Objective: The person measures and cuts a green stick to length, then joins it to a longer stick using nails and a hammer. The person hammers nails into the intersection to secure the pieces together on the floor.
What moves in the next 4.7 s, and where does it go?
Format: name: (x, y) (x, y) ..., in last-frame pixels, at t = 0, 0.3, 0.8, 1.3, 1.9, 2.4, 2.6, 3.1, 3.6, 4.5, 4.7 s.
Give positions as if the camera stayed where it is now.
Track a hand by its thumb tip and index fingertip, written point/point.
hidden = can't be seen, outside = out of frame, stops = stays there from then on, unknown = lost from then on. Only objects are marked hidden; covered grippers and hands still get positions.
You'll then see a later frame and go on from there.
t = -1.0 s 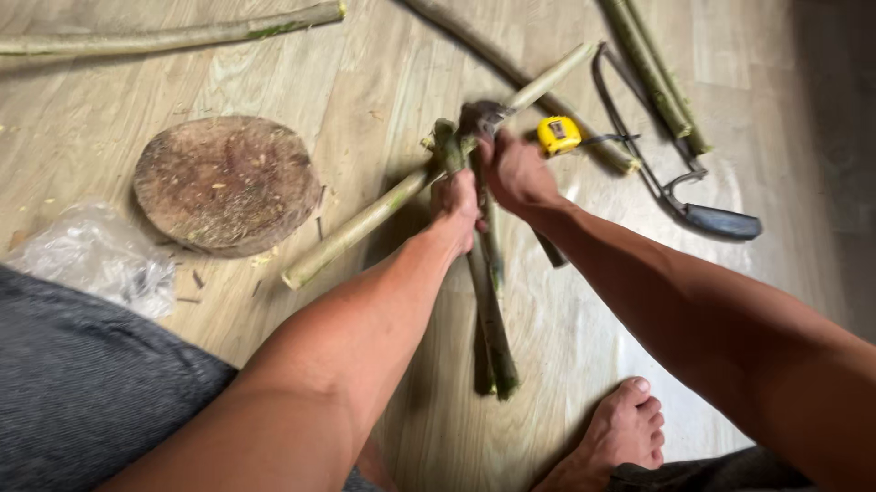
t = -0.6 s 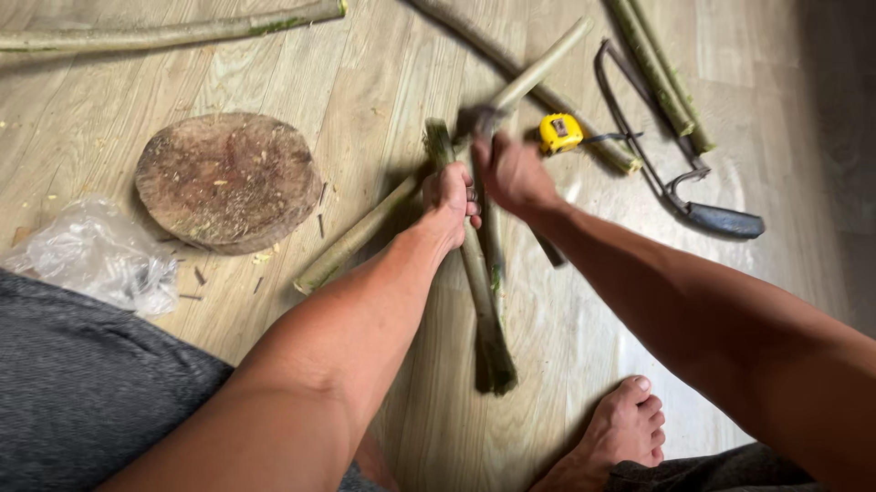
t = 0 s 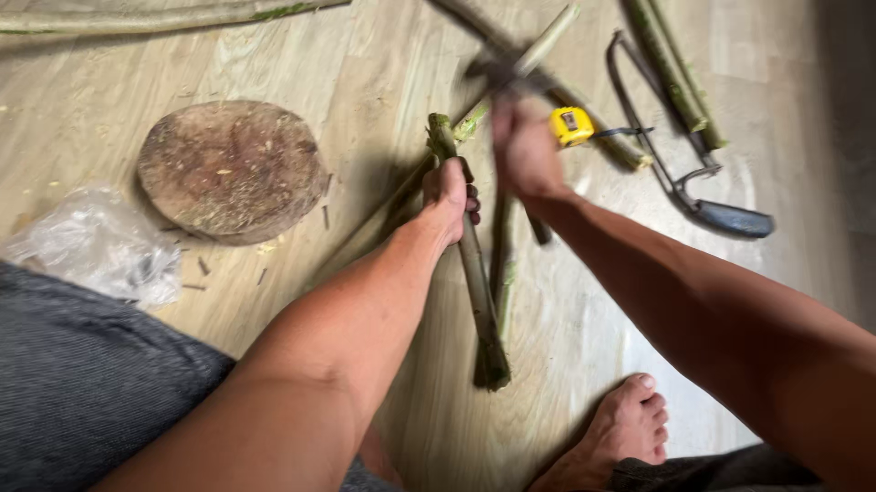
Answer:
claw hammer: (517, 148) (521, 168) (514, 153) (504, 180) (529, 184) (514, 143) (508, 179) (517, 179) (523, 181) (506, 185) (496, 166)
short green stick: (469, 253) (464, 254) (460, 257) (456, 267) (455, 246) (453, 254) (458, 248) (455, 253) (462, 214) (437, 248) (437, 248)
long pale green stick: (445, 148) (441, 152) (440, 151) (451, 147) (426, 151) (432, 155) (432, 159) (455, 141) (417, 131) (395, 128) (418, 139)
left hand: (458, 166)/(464, 179) (461, 175)/(461, 183) (458, 176)/(454, 183) (457, 189)/(452, 196) (454, 172)/(445, 178) (455, 170)/(447, 180) (459, 167)/(447, 177) (457, 172)/(451, 179) (473, 133)/(462, 145) (393, 162)/(375, 142) (402, 181)/(385, 154)
right hand: (492, 101)/(495, 103) (483, 126)/(500, 134) (480, 106)/(492, 129) (467, 135)/(487, 148) (502, 129)/(514, 146) (484, 88)/(500, 102) (478, 118)/(495, 118) (481, 121)/(495, 138) (494, 125)/(507, 146) (487, 167)/(493, 158) (476, 152)/(487, 135)

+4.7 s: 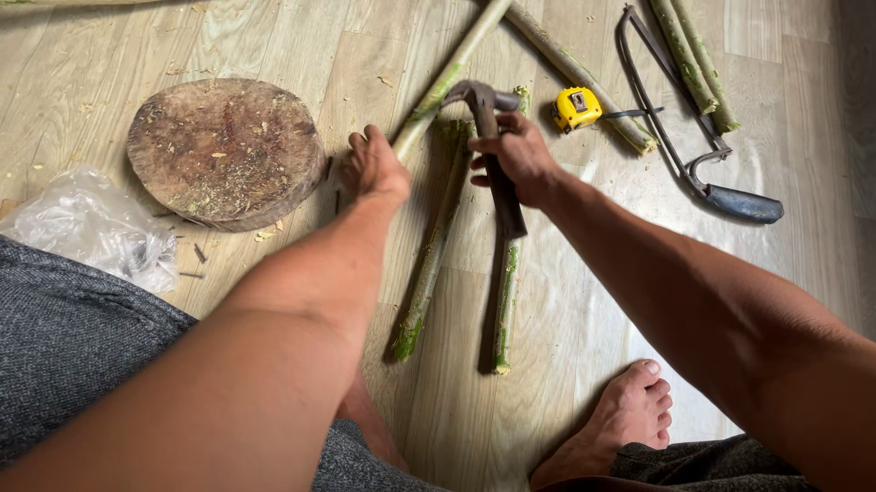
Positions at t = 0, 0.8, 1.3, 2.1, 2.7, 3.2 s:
claw hammer: (494, 157) (508, 140) (506, 162) (512, 173) (499, 143) (445, 100)
long pale green stick: (413, 128) (416, 130) (422, 136) (436, 128) (441, 123) (447, 105)
left hand: (397, 173)/(380, 144) (408, 168)/(394, 155) (408, 180)/(392, 157) (417, 183)/(401, 154) (422, 180)/(403, 161) (434, 106)/(452, 111)
right hand: (473, 143)/(485, 124) (485, 154)/(486, 116) (482, 176)/(486, 170) (494, 189)/(502, 186) (490, 130)/(476, 120) (465, 72)/(453, 92)

